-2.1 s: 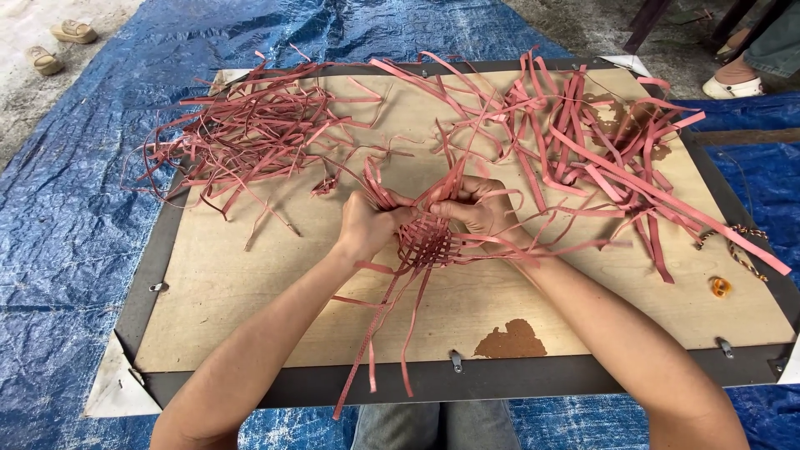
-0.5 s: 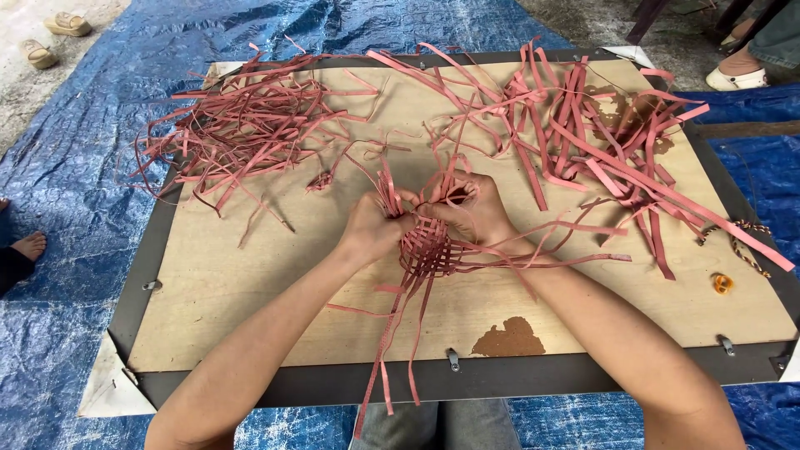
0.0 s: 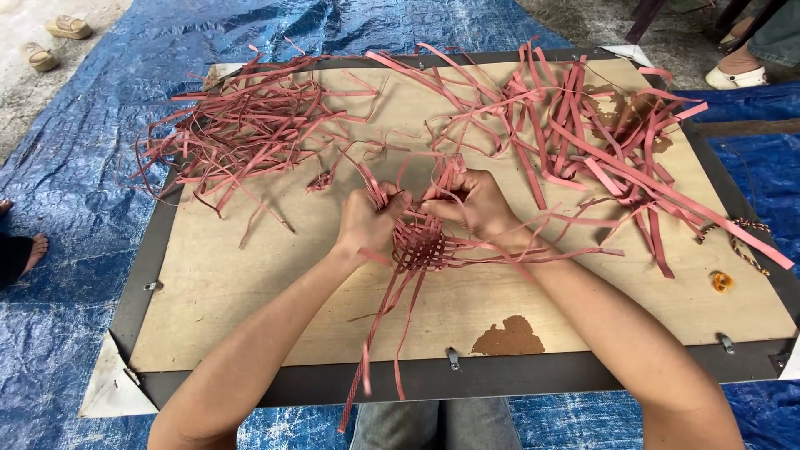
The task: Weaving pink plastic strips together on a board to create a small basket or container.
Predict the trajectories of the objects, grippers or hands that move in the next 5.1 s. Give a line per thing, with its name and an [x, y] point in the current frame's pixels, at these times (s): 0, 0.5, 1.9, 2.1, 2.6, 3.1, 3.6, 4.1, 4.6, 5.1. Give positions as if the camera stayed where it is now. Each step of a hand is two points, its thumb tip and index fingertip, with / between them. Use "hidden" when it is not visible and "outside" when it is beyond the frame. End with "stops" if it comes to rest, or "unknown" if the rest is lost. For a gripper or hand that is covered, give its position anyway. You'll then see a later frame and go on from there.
left hand: [407, 197]/[404, 204] [407, 195]/[404, 201] [408, 198]/[406, 193] [414, 204]/[412, 198] [429, 211]/[423, 203] [424, 206]/[419, 193] [418, 203]/[410, 205] [418, 212]/[425, 209] [421, 217]/[412, 215] [414, 213]/[406, 215]
right hand: [426, 210]/[429, 200] [432, 219]/[430, 195] [422, 208]/[428, 203] [421, 204]/[427, 198] [428, 186]/[429, 183] [426, 189]/[427, 182] [423, 189]/[427, 181] [435, 188]/[439, 193] [427, 190]/[430, 186] [424, 209]/[434, 201]

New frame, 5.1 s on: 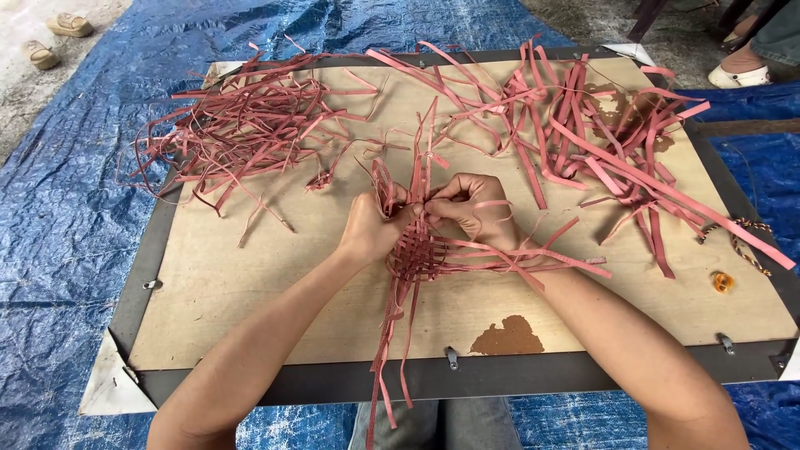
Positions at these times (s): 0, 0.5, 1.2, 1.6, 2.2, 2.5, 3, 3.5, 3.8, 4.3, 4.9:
partly woven pink strip basket: [416, 251] [413, 253] [414, 252] [411, 245] [411, 256] [411, 254] [408, 232] [398, 222] stops
left hand: [414, 212]/[406, 214] [416, 210]/[416, 209] [417, 214]/[417, 212] [409, 209]/[403, 215] [409, 214]/[412, 213] [423, 214]/[418, 209] [407, 191]/[396, 206] [391, 177]/[378, 197] [401, 191]/[393, 200] [404, 196]/[398, 192] [400, 197]/[396, 192]
right hand: [424, 208]/[434, 200] [425, 201]/[439, 172] [423, 200]/[431, 192] [430, 203]/[425, 187] [432, 204]/[426, 191] [423, 188]/[424, 189] [438, 197]/[430, 181] [428, 236]/[415, 197] [420, 231]/[421, 206] [420, 233]/[420, 214] [419, 227]/[422, 208]

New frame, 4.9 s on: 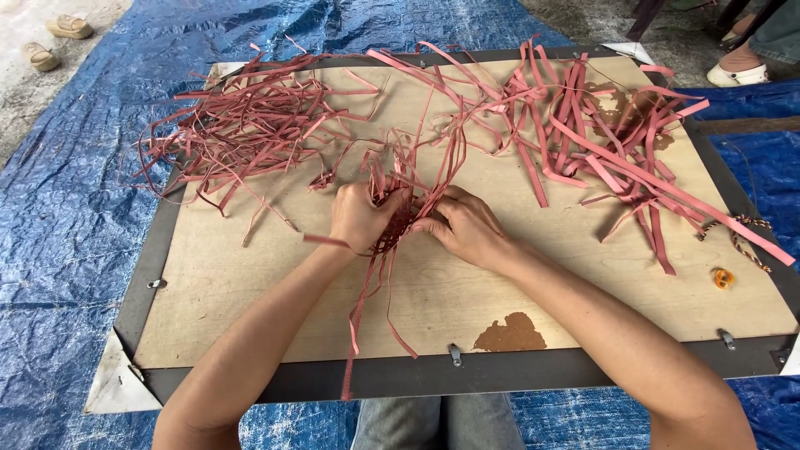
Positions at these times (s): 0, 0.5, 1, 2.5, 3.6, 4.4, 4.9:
left hand: [401, 196]/[397, 191] [404, 196]/[392, 197] [403, 188]/[385, 209] [393, 203]/[375, 210] [375, 209]/[369, 210] [376, 214]/[368, 212] [371, 213]/[367, 206]
right hand: [420, 225]/[423, 207] [419, 247]/[428, 215] [428, 206]/[422, 192] [422, 212]/[423, 211] [424, 225]/[420, 218] [423, 234]/[432, 231] [432, 250]/[421, 233]

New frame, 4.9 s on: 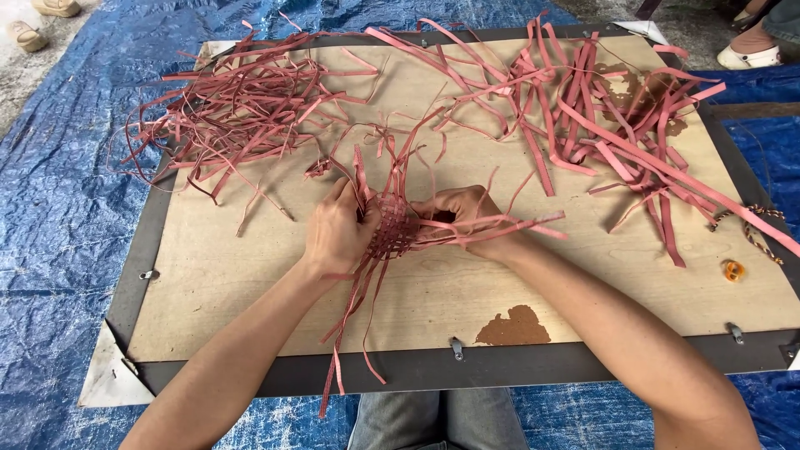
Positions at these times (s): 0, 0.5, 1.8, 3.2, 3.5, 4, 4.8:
partly woven pink strip basket: [394, 226] [394, 223] [408, 222] [420, 248] stops
left hand: [367, 206]/[363, 199] [371, 208]/[364, 199] [359, 195]/[374, 175] [405, 217]/[387, 239] [409, 217]/[408, 225] [403, 213]/[408, 219] [403, 214]/[389, 235]
right hand: [431, 245]/[420, 227] [417, 232]/[414, 210] [451, 215]/[436, 199] [430, 215]/[427, 207] [435, 213]/[431, 213] [422, 221]/[423, 203] [413, 212]/[414, 208]

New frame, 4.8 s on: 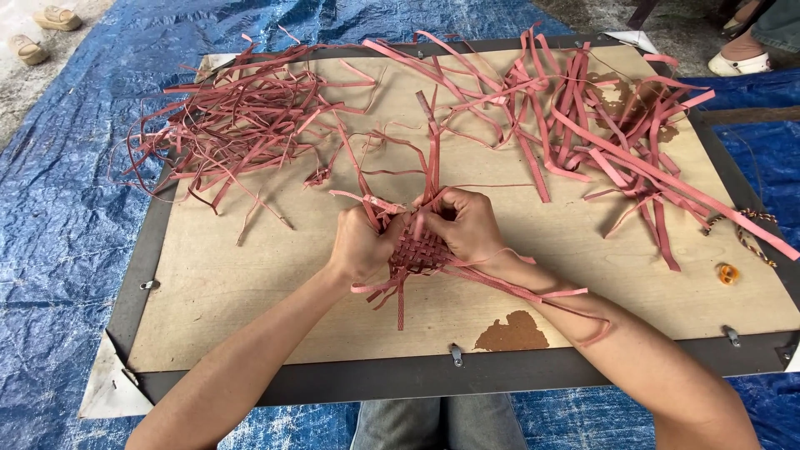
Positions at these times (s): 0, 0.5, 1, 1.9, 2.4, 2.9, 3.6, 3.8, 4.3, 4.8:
left hand: [403, 220]/[388, 240] [401, 221]/[391, 236] [406, 223]/[403, 231] [411, 221]/[402, 240] [405, 223]/[391, 241] [411, 223]/[399, 236] [412, 221]/[395, 236] [410, 212]/[399, 226] [394, 216]/[383, 227] [392, 215]/[379, 227]
right hand: [412, 217]/[413, 213] [417, 217]/[422, 220] [416, 210]/[423, 212] [444, 207]/[440, 217] [441, 220]/[456, 225] [441, 230]/[424, 215] [420, 219]/[430, 231] [431, 226]/[429, 183] [428, 213]/[415, 210] [410, 195]/[411, 198]

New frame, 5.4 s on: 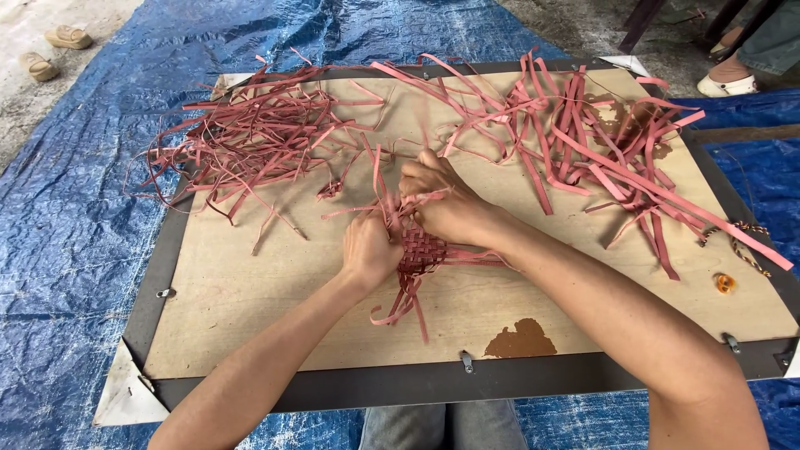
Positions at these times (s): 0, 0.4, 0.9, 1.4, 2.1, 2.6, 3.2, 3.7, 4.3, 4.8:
left hand: [397, 223]/[388, 233] [397, 228]/[393, 229] [406, 220]/[388, 233] [404, 220]/[389, 233] [407, 223]/[385, 226] [412, 224]/[395, 234] [406, 218]/[391, 238] [412, 237]/[409, 228] [404, 234]/[408, 227] [412, 234]/[390, 241]
right hand: [417, 207]/[408, 205] [410, 213]/[412, 214] [421, 215]/[416, 220] [421, 218]/[415, 211] [430, 221]/[412, 219] [439, 208]/[428, 212] [439, 210]/[416, 214] [434, 225]/[418, 221] [441, 235]/[426, 235] [430, 239]/[426, 233]

